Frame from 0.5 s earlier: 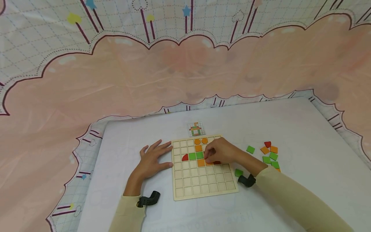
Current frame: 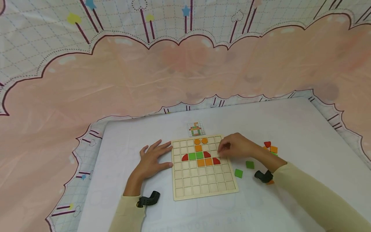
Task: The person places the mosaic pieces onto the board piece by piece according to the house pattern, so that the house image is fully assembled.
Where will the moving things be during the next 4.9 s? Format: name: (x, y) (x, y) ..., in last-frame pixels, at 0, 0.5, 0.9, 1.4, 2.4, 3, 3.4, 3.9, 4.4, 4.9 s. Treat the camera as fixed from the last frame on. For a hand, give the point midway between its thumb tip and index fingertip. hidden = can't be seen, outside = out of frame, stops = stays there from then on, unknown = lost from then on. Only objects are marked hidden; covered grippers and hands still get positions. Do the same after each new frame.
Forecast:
orange square tile: (265, 151) (265, 151) (265, 151) (263, 149) (257, 147) (232, 152) (216, 154) (202, 161) (194, 163) (193, 164)
right hand: (215, 155) (239, 147) (253, 147) (257, 149) (252, 146) (228, 149) (212, 152) (199, 157) (190, 160) (189, 162)

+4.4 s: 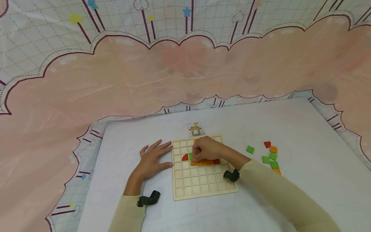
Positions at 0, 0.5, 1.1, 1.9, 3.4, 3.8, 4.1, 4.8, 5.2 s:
orange square tile: (274, 150) (274, 150) (274, 150) (274, 150) (274, 150) (273, 150) (273, 150) (269, 150) (255, 145)
right hand: (191, 160) (189, 162) (189, 162) (197, 159) (261, 148) (268, 150) (267, 151) (264, 150) (252, 144)

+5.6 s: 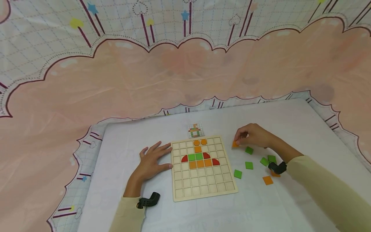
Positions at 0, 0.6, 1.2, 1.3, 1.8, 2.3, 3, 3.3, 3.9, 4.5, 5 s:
orange square tile: (235, 144) (213, 148) (189, 159) (187, 161) (185, 166) stops
right hand: (231, 143) (208, 146) (185, 157) (182, 159) (180, 164) (180, 165) (185, 164) (195, 160) (232, 145) (256, 143) (260, 145)

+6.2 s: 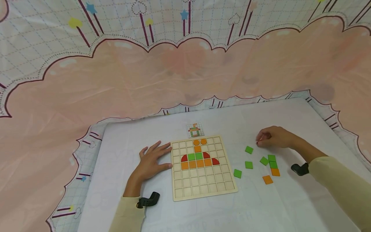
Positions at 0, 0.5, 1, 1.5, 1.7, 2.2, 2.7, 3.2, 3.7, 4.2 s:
red quarter-circle tile: (259, 142) (246, 141) (229, 144) (213, 146) (208, 147) (194, 152) (181, 160) (179, 166) stops
right hand: (252, 144) (240, 143) (222, 143) (206, 145) (201, 146) (189, 152) (178, 158) (175, 164) stops

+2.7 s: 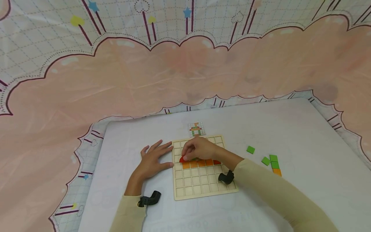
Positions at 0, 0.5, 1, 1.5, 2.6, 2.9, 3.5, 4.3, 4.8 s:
red quarter-circle tile: (183, 159) (180, 165) stops
right hand: (180, 158) (176, 163) (175, 165) (176, 165) (202, 159) (217, 152) (244, 147) (246, 149) (241, 147)

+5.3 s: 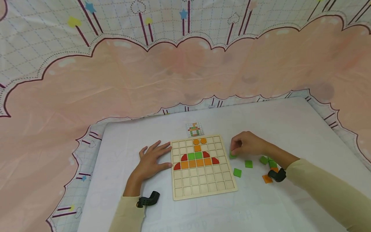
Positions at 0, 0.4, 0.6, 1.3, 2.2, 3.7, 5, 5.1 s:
green square tile: (232, 155) (222, 160) (217, 162) (209, 168) stops
green square tile: (237, 173) (237, 173) (237, 173) (237, 173) (237, 173) (237, 172) (224, 158) (218, 158)
right hand: (228, 154) (216, 158) (212, 160) (205, 166) (205, 168) (233, 171) (222, 158) (215, 158)

